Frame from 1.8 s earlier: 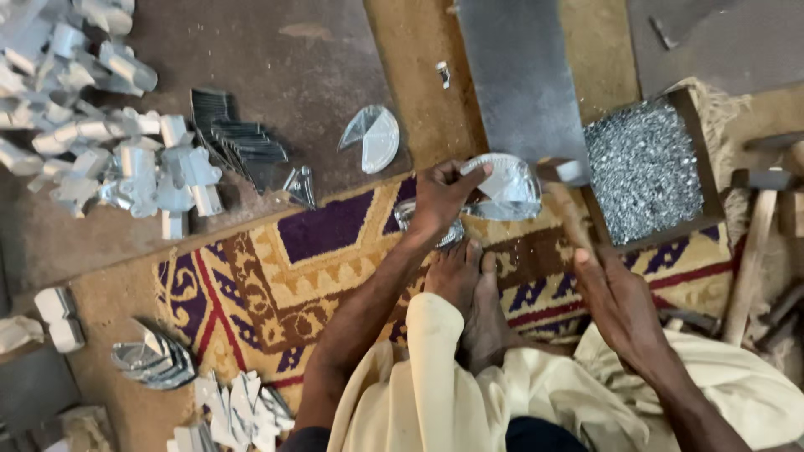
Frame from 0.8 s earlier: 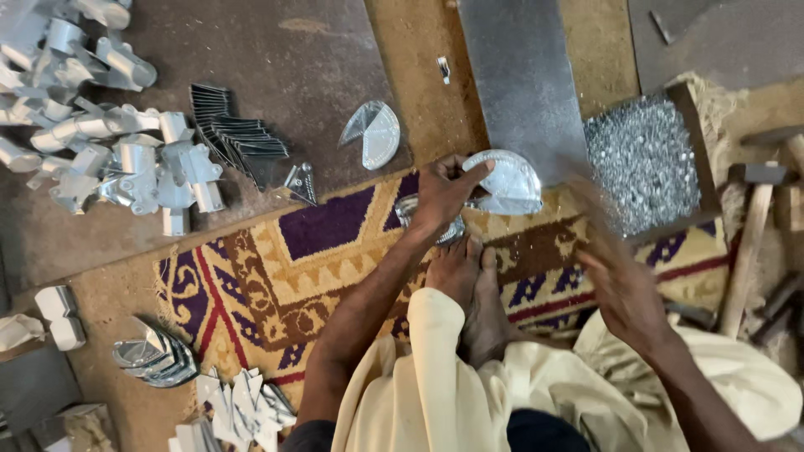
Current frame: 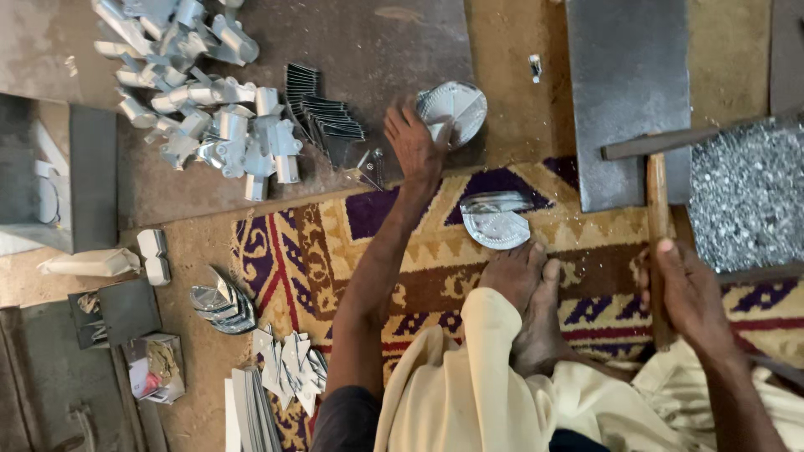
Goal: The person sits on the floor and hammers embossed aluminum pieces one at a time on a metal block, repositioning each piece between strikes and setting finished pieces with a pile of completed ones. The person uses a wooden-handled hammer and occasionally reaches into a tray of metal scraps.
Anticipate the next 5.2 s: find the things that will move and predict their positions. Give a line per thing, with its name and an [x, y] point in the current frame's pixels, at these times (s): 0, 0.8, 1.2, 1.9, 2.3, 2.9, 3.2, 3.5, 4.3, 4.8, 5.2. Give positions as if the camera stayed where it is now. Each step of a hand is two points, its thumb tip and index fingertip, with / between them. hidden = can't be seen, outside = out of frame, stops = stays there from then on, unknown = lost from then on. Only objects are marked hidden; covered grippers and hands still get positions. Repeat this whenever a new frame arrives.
wooden-handled hammer: [658, 213] [677, 212] [677, 212] [677, 212] [677, 212] [677, 212] [677, 212] [677, 212] [677, 212] [690, 212] [705, 241]
embossed aluminum corner piece: [452, 113] [461, 127] stops
embossed aluminum corner piece: [495, 220] [495, 220] [495, 220] [495, 220] [495, 220] [495, 220] [495, 220] [510, 222] [515, 208] [584, 193] [595, 182]
left hand: [455, 115]/[412, 82] [451, 102]/[443, 89] [469, 180]/[451, 135] [498, 237]/[496, 199] [507, 244]/[501, 198] [510, 256]/[517, 221] [517, 249]/[516, 206] [519, 249]/[510, 200] [481, 205]/[481, 192] [556, 178]/[556, 182] [567, 175]/[563, 185]
right hand: [667, 243]/[644, 266] [711, 240]/[720, 250] [722, 236]/[734, 236] unknown

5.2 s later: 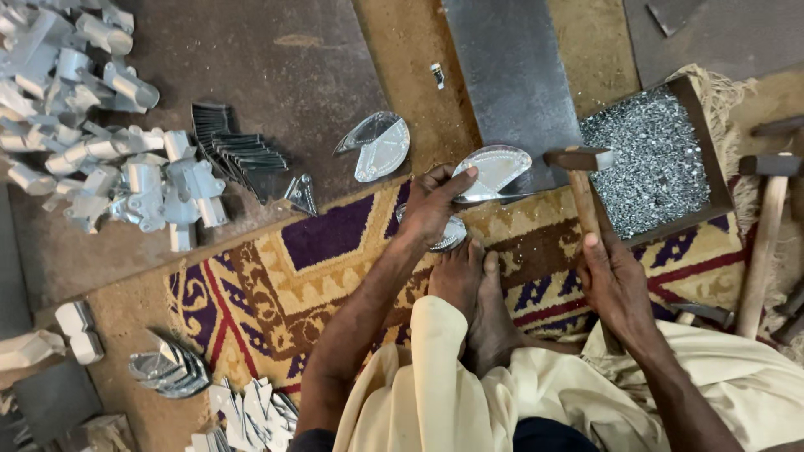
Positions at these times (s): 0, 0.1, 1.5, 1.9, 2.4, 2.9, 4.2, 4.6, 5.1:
wooden-handled hammer: [585, 210] [584, 212] [593, 210] [575, 220] [586, 205] [586, 205] [592, 215] [593, 239] [573, 217]
embossed aluminum corner piece: [494, 173] [493, 174] [493, 175] [494, 175] [438, 191] [449, 184] [489, 165] [494, 166] [497, 166]
left hand: [471, 171]/[471, 181] [471, 172]/[470, 182] [475, 169]/[472, 175] [472, 169]/[470, 178] [419, 164]/[422, 155] [441, 177]/[436, 168] [480, 161]/[477, 149] [485, 159]/[482, 154] [486, 155]/[478, 152]
right hand: [590, 236]/[579, 244] [587, 237]/[580, 228] [588, 260]/[586, 260] [576, 253]/[575, 243] [642, 116]/[652, 109] [642, 166]/[655, 163] [587, 240]/[582, 259] [589, 253]/[582, 242] [567, 258]/[570, 264]

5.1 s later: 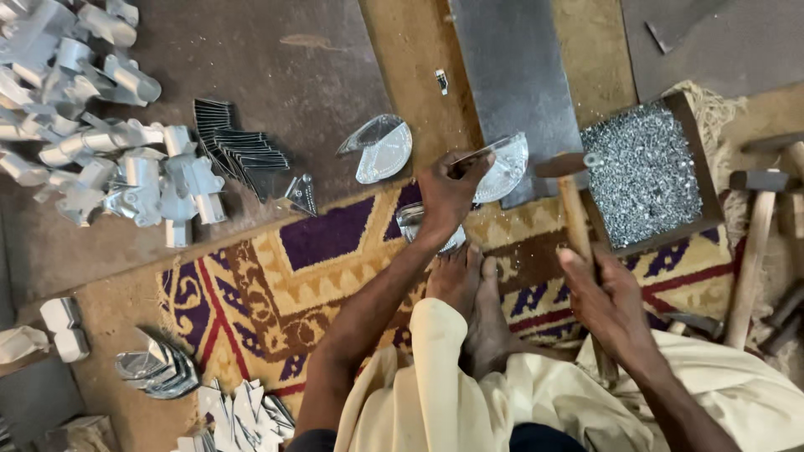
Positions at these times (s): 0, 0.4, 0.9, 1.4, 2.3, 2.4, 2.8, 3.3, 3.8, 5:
wooden-handled hammer: [574, 220] [566, 222] [578, 219] [578, 219] [578, 219] [578, 219] [616, 225] [610, 253] [588, 223] [575, 214]
embossed aluminum corner piece: [499, 168] [500, 168] [469, 176] [485, 199] [480, 210] [482, 210] [508, 195] [510, 191] [509, 189] [383, 150]
left hand: [489, 157]/[480, 154] [490, 159]/[481, 156] [438, 169]/[443, 176] [458, 179]/[460, 187] [458, 188]/[454, 196] [462, 187]/[460, 196] [486, 175]/[486, 183] [490, 173]/[486, 184] [489, 171]/[487, 179] [385, 144]/[349, 122]
right hand: [567, 261]/[569, 267] [566, 253]/[574, 265] [629, 166]/[631, 162] [631, 185]/[646, 185] [527, 218]/[576, 160] [565, 212]/[624, 181] [603, 250]/[606, 270] [608, 269]/[602, 263] [578, 264]/[582, 275] [603, 216]/[596, 234]

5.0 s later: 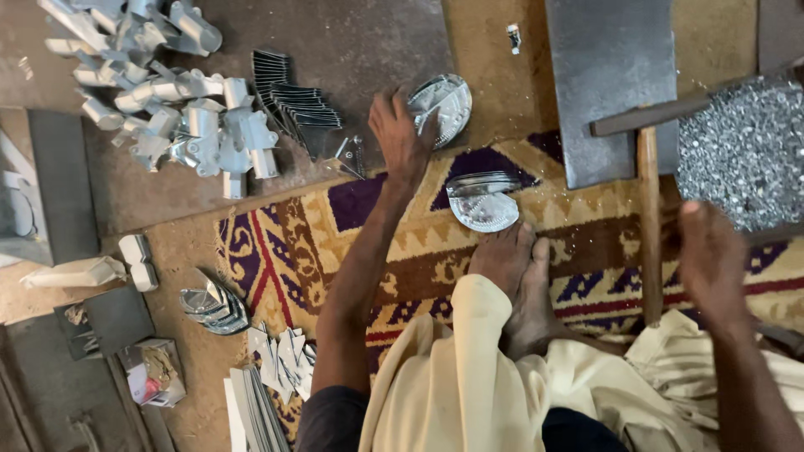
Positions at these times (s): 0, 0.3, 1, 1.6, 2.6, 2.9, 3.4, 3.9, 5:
wooden-handled hammer: [649, 195] [649, 195] [649, 195] [649, 195] [654, 183] [681, 207] [679, 239] [657, 210] [665, 197]
embossed aluminum corner piece: [484, 202] [484, 202] [484, 202] [490, 204] [556, 176] [564, 159] [569, 161] [569, 158] [502, 163]
left hand: [442, 103]/[406, 76] [487, 226]/[466, 180] [490, 231]/[477, 188] [491, 234]/[485, 195] [539, 157]/[537, 168] [549, 148]/[548, 158] [555, 149]/[550, 159] [556, 146]/[546, 147] [499, 140]/[502, 139]
right hand: [687, 199]/[674, 220] [701, 203]/[711, 205] [730, 220]/[742, 214] [748, 217]/[780, 193] [638, 220]/[655, 220] [676, 234]/[663, 258] [680, 255]/[669, 242] [641, 256]/[646, 272] [747, 107]/[768, 91]

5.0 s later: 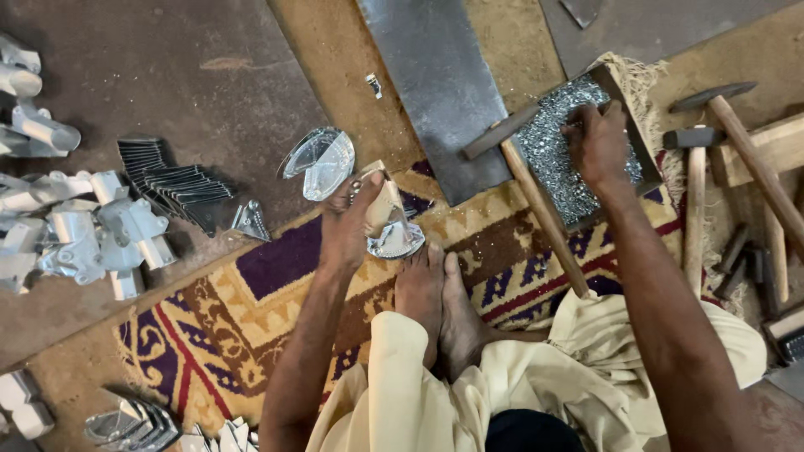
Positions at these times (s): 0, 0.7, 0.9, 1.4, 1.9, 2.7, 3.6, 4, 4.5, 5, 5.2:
wooden-handled hammer: [533, 195] [533, 195] [533, 195] [533, 195] [540, 191] [514, 209] [518, 207] [527, 200] stops
embossed aluminum corner piece: [382, 201] [393, 190] [395, 186] [411, 178] [434, 169] [440, 169] [434, 169] [396, 192] [423, 204] [427, 209] [434, 208]
left hand: [378, 180]/[382, 178] [386, 185]/[383, 178] [385, 182]/[383, 171] [402, 175]/[399, 172] [427, 165]/[420, 154] [429, 163]/[424, 162] [421, 161]/[416, 156] [371, 183]/[376, 190] [394, 186]/[398, 189] [400, 190]/[402, 196] [407, 192]/[409, 195]
right hand: [561, 114]/[570, 99] [580, 163]/[586, 157] [578, 167]/[587, 164] [461, 189]/[463, 172] [538, 220]/[549, 231] [521, 239]/[525, 246] [515, 230]/[515, 262] [573, 159]/[585, 148] [594, 170]/[601, 157] [469, 186]/[492, 132] [505, 204]/[551, 169]

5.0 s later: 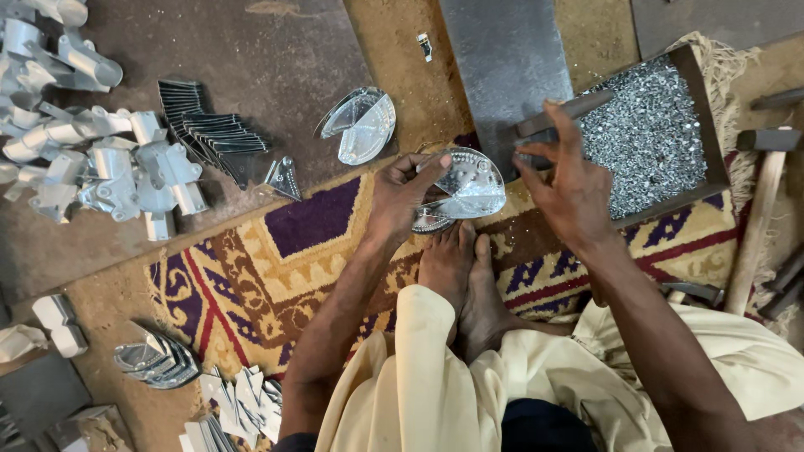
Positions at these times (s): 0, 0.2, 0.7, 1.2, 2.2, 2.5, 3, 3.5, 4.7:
wooden-handled hammer: [577, 186] [577, 186] [602, 196] [567, 205] [570, 186] [560, 178] [562, 187] stops
embossed aluminum corner piece: [467, 183] [475, 183] [499, 169] [499, 167] [471, 160] [360, 122] stops
embossed aluminum corner piece: [431, 218] [431, 218] [431, 218] [431, 218] [431, 218] [431, 218] [431, 218] [431, 218] [436, 183]
left hand: [443, 159]/[443, 166] [449, 162]/[450, 166] [477, 149]/[476, 158] [481, 149]/[478, 157] [442, 140]/[441, 144] [357, 112]/[327, 102] [426, 217]/[404, 173] [425, 237]/[416, 198] [410, 189]/[408, 176]
right hand: [517, 164]/[554, 106] [555, 187]/[616, 154] [598, 229]/[596, 250] [576, 241]/[583, 230] [570, 217]/[564, 246] [555, 196]/[553, 222] [616, 187]/[622, 186] [638, 192]/[640, 187] [545, 211]/[581, 181]

